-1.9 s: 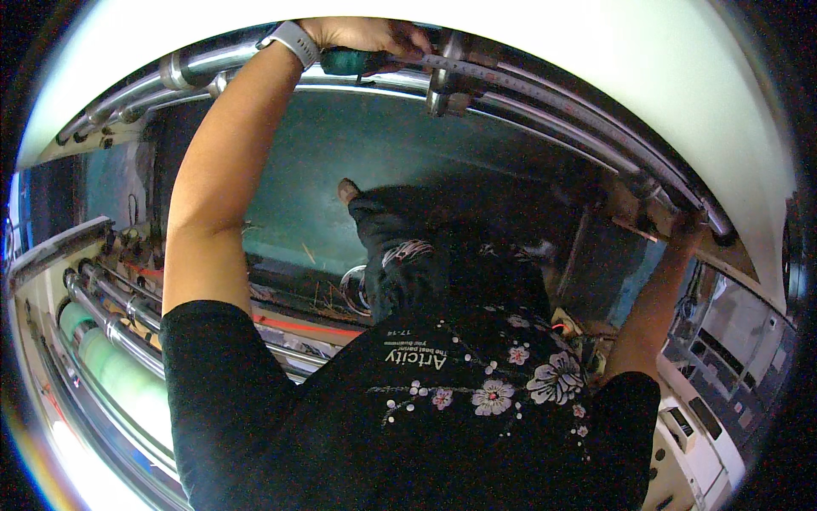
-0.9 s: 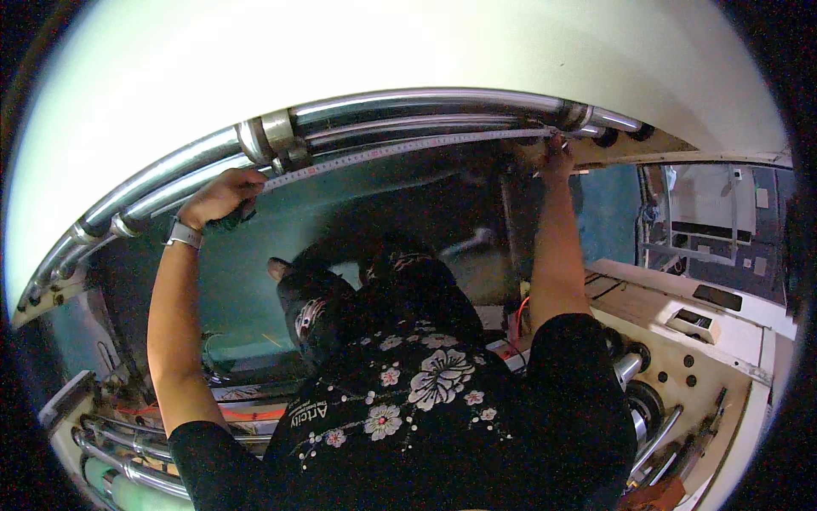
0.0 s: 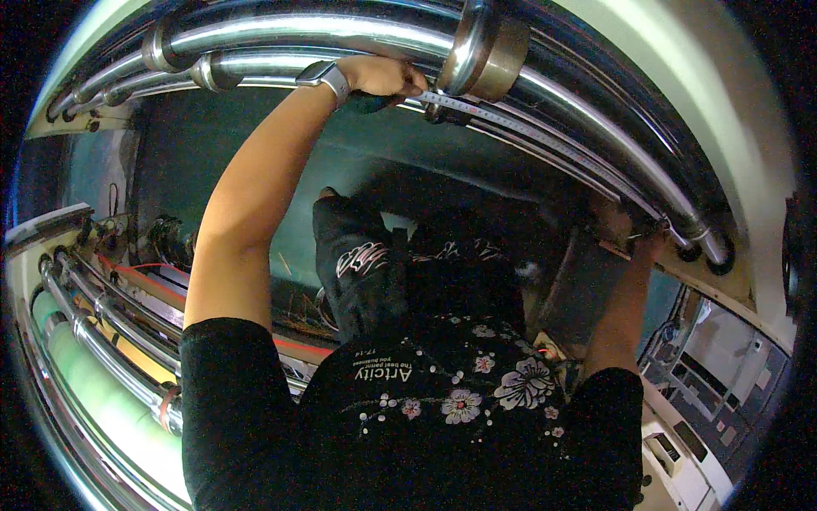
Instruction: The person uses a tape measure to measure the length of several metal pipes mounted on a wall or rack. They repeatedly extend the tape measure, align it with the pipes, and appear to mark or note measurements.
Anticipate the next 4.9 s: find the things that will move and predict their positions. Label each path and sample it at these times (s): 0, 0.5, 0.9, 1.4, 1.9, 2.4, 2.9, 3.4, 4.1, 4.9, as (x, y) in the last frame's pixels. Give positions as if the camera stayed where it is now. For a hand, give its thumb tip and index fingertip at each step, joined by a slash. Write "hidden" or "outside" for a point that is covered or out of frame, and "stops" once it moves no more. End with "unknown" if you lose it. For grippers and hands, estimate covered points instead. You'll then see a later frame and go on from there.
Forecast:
green tape measure: (369, 101) (369, 98) (364, 101) (332, 128) (307, 268) (285, 246) (258, 210) hidden hidden (518, 244)
metal hex key: (642, 235) (643, 238) (639, 235) (620, 239) (600, 244) (578, 249) (604, 209) (586, 178) (590, 182) (663, 243)
left hand: (415, 95)/(419, 96) (416, 94)/(423, 96) (407, 94)/(419, 94) (395, 116)/(390, 115) (332, 271)/(354, 247) (305, 247)/(312, 227) (268, 214)/(275, 205) unknown
right hand: (661, 218)/(665, 224) (661, 219)/(665, 223) (657, 217)/(660, 217) (643, 218)/(643, 215) (626, 291)/(623, 292) (604, 242)/(606, 238) (612, 213)/(610, 209) (597, 183)/(597, 180) (605, 189)/(603, 183) (666, 239)/(659, 237)

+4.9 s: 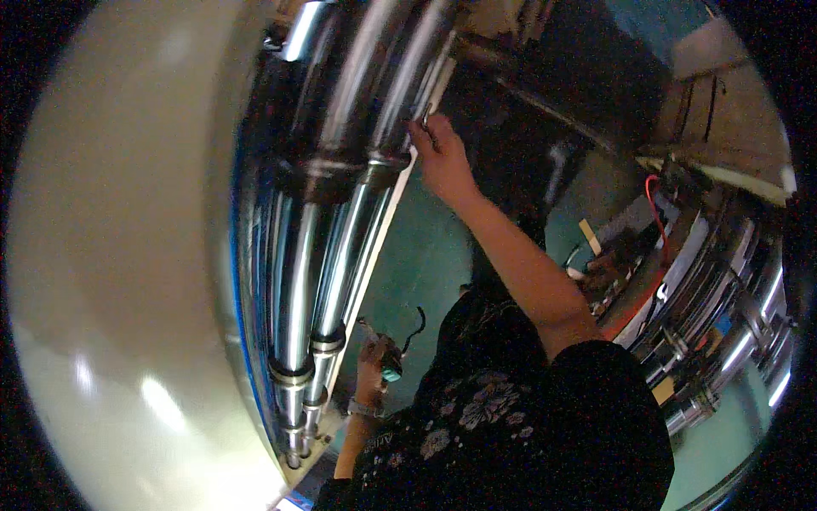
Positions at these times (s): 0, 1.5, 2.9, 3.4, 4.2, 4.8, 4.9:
green tape measure: (391, 367) hidden (327, 390) (328, 388) (330, 386) (343, 382) (342, 391)
left hand: (384, 342)/(386, 342) (291, 361)/(279, 360) (304, 369)/(279, 379) (286, 362)/(274, 359) (301, 362)/(287, 371) (319, 363)/(295, 379) (320, 375)/(298, 387)
right hand: (409, 133)/(416, 133) (297, 152)/(270, 117) (319, 163)/(296, 113) (307, 137)/(286, 107) (310, 167)/(283, 140) (347, 164)/(330, 121) (407, 143)/(403, 109)

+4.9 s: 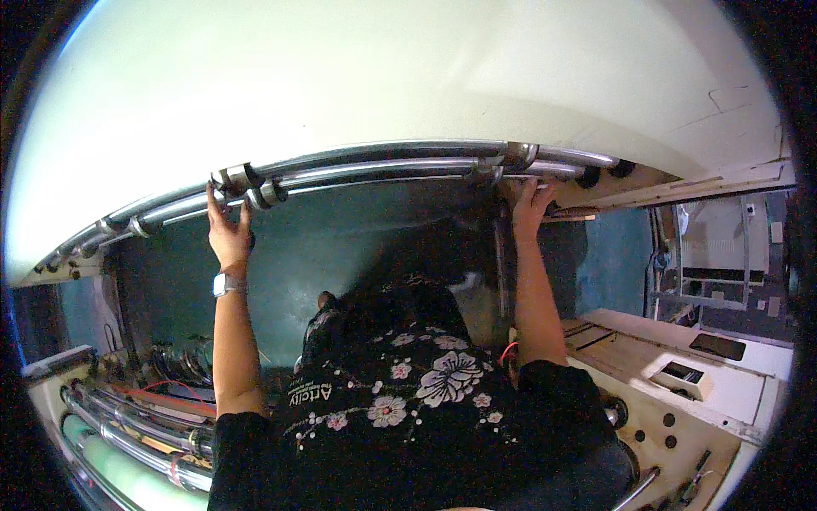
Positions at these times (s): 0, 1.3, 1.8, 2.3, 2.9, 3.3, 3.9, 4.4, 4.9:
green tape measure: (243, 240) (211, 255) (217, 280) (227, 287) (212, 305) (222, 300) (313, 291) (301, 302) (241, 264)
metal hex key: hidden (455, 193) (458, 194) (452, 187) (466, 187) (467, 185) (426, 208) (379, 234) (484, 229)
left hand: (245, 203)/(208, 185) (217, 213)/(198, 200) (220, 243)/(204, 232) (230, 257)/(219, 245) (221, 272)/(208, 259) (230, 268)/(222, 258) (354, 291)/(341, 232) (336, 292)/(331, 252) (262, 252)/(262, 247)
right hand: (512, 183)/(529, 173) (469, 189)/(464, 189) (478, 188)/(470, 188) (478, 183)/(473, 175) (476, 190)/(473, 180) (478, 189)/(474, 184) (329, 283)/(328, 273) (362, 244)/(366, 250) (494, 193)/(493, 197)

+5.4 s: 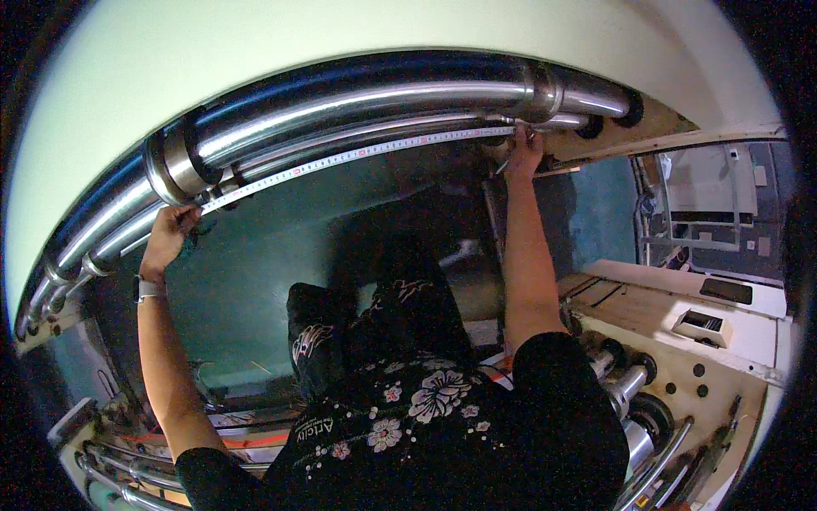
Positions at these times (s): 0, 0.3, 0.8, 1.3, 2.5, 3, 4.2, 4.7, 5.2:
green tape measure: (184, 235) (183, 229) (210, 217) (215, 211) (204, 217) (206, 216) (200, 224) (204, 220) (217, 207)
metal hex key: (503, 165) (498, 159) (515, 156) (530, 153) (507, 176) (518, 170) (519, 155) (506, 147) (524, 144)
left hand: (197, 212)/(197, 217) (195, 207)/(195, 200) (204, 197)/(209, 192) (202, 198)/(207, 192) (204, 198)/(208, 194) (205, 197)/(209, 192) (200, 197)/(204, 191) (202, 197)/(206, 188) (206, 193)/(208, 185)
right hand: (521, 125)/(523, 126) (521, 125)/(526, 121) (542, 126)/(535, 121) (521, 133)/(532, 122) (495, 127)/(483, 143) (515, 127)/(495, 124) (538, 130)/(538, 124) (514, 129)/(534, 111) (525, 133)/(534, 117)

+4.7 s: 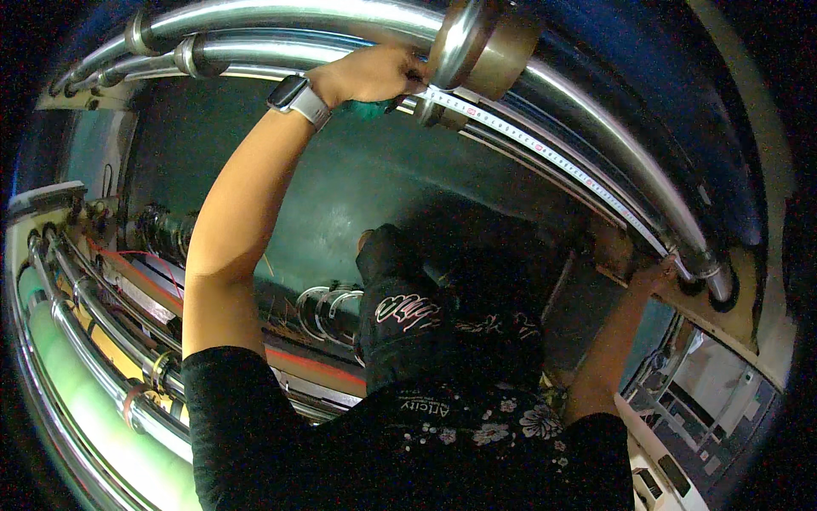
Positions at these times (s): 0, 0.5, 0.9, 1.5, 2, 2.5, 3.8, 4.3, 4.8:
green tape measure: (369, 106) (373, 102) (379, 103) (376, 100) (381, 99) (373, 102) (348, 108) (370, 111) (370, 108)
left hand: (417, 87)/(421, 82) (421, 87)/(420, 80) (425, 88)/(424, 79) (414, 80)/(427, 80) (414, 80)/(427, 82) (419, 85)/(419, 79) (393, 85)/(399, 78) (417, 89)/(423, 87) (419, 88)/(421, 84)
right hand: (661, 252)/(680, 251) (647, 250)/(662, 245) (661, 250)/(673, 254) (665, 252)/(672, 256) (667, 255)/(671, 257) (666, 264)/(658, 249) (669, 254)/(668, 252) (674, 256)/(674, 257) (671, 255)/(675, 260)

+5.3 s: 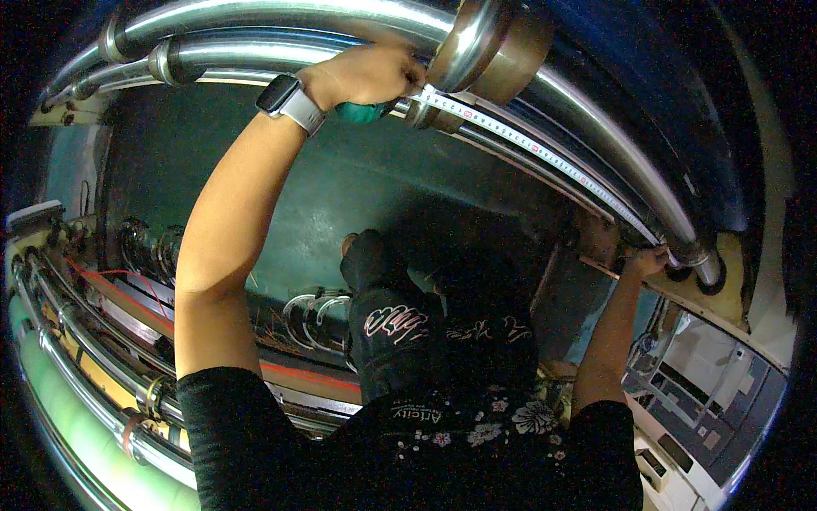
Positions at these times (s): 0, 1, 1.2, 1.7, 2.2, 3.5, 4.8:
green tape measure: (364, 110) (360, 108) (358, 108) (359, 108) (358, 107) (374, 102) (331, 112)
metal hex key: (629, 257) (627, 254) (625, 253) (626, 252) (624, 252) (632, 260) (594, 245)
left hand: (419, 91)/(415, 82) (406, 85)/(414, 84) (412, 86)/(417, 84) (410, 92)/(411, 89) (408, 89)/(410, 89) (423, 88)/(417, 83) (388, 87)/(387, 80)
right hand: (664, 245)/(666, 247) (664, 242)/(657, 245) (665, 245)/(659, 249) (665, 239)/(660, 244) (660, 238)/(657, 245) (657, 243)/(665, 248) (640, 246)/(627, 233)

